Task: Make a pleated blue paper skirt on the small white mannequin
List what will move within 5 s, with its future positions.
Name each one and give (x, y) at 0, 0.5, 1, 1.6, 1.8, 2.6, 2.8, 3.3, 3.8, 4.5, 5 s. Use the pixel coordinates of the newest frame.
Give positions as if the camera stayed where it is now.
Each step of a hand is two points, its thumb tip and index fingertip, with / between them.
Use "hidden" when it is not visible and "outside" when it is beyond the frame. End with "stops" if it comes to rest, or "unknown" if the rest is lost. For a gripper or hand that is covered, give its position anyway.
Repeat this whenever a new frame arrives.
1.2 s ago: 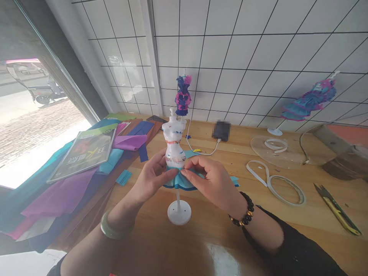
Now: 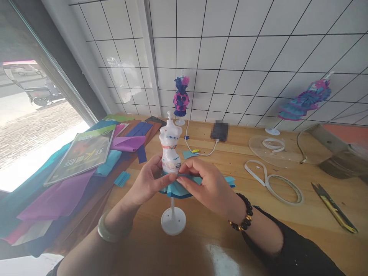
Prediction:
left hand: (177, 174)/(176, 160) (176, 175)/(177, 161) (178, 175)/(178, 159) (178, 176)/(176, 158) (178, 177)/(177, 159) (177, 175)/(174, 149) (175, 173)/(173, 149) (176, 173)/(175, 150) (179, 174)/(178, 152) (180, 176)/(182, 155) (179, 175)/(182, 157)
right hand: (181, 178)/(180, 175) (180, 179)/(180, 175) (180, 178)/(180, 177) (182, 178)/(181, 175) (182, 177)/(182, 174) (183, 177)/(182, 175) (183, 177)/(183, 174) (184, 175)/(188, 179) (185, 176)/(188, 181) (186, 175)/(187, 179) (184, 177)/(187, 177)

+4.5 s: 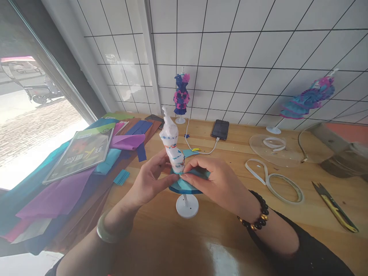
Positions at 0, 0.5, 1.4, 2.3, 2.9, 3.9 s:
light blue paper strip with dark blue edge: (186, 186) (185, 185) (184, 187) (182, 182) (173, 179) (174, 178)
left hand: (180, 175)/(182, 154) (179, 174)/(182, 156) (178, 175)/(179, 156) (177, 171)/(174, 150) (179, 166)/(177, 154) (179, 165)/(178, 153)
right hand: (186, 174)/(187, 178) (184, 175)/(187, 176) (184, 177)/(186, 178) (185, 176)/(186, 169) (183, 179)/(182, 185) (181, 183)/(176, 185)

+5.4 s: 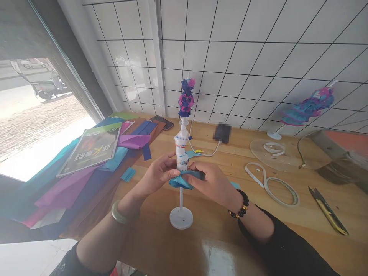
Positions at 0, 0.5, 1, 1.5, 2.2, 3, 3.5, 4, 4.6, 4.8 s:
right hand: (184, 175)/(189, 179) (184, 174)/(191, 180) (186, 175)/(184, 179) (186, 173)/(187, 174) (186, 172)/(189, 172) (186, 176)/(187, 170) (185, 176)/(187, 173) (188, 177)/(189, 175) (191, 175)/(190, 182) (190, 177)/(188, 183)

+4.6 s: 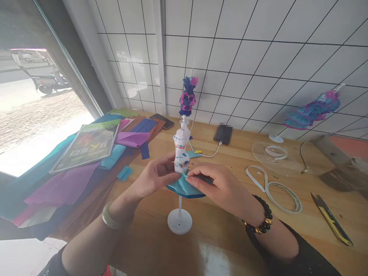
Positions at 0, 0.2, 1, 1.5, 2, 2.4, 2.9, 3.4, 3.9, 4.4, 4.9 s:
light blue paper strip with dark blue edge: (186, 187) (187, 188) (186, 187) (185, 187) (181, 177) (180, 176) (179, 174) (184, 181) (182, 185) stops
left hand: (182, 176)/(188, 155) (182, 177)/(187, 153) (183, 178)/(190, 154) (183, 176)/(191, 157) (180, 166)/(184, 153) (182, 169)/(184, 154) (180, 165)/(179, 149) (181, 170)/(184, 150) (180, 171)/(181, 146) (180, 169)/(186, 150) (181, 174)/(186, 152)
right hand: (190, 177)/(189, 184) (189, 179)/(187, 186) (188, 177)/(188, 180) (186, 178)/(188, 181) (182, 183)/(180, 175) (182, 189)/(178, 191) (179, 189)/(176, 192) (190, 164)/(191, 176) (183, 176)/(195, 184) (184, 173)/(193, 182) (184, 173)/(191, 180)

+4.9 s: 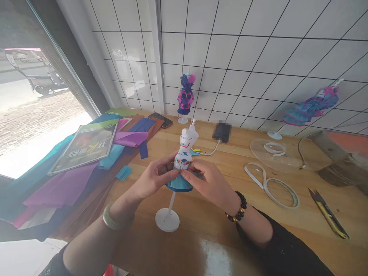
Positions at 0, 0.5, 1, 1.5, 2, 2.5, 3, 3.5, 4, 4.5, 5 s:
small white mannequin on a stand: (183, 160) (180, 157) (181, 157) (181, 158) (182, 158) (182, 159) (182, 159) (181, 159) (180, 157) (178, 153) (180, 156)
left hand: (180, 172)/(184, 150) (178, 171)/(181, 148) (178, 172)/(180, 148) (178, 173)/(179, 148) (178, 174)/(181, 149) (180, 173)/(182, 150) (180, 171)/(182, 153) (179, 170)/(182, 151) (179, 169)/(181, 151) (177, 166)/(178, 147) (178, 169)/(178, 145)
right hand: (182, 171)/(189, 179) (184, 174)/(183, 180) (185, 176)/(180, 177) (184, 173)/(181, 177) (185, 172)/(184, 174) (184, 173)/(184, 175) (183, 173)/(184, 175) (183, 174)/(184, 176) (185, 174)/(180, 172) (184, 173)/(180, 171) (184, 175)/(180, 178)

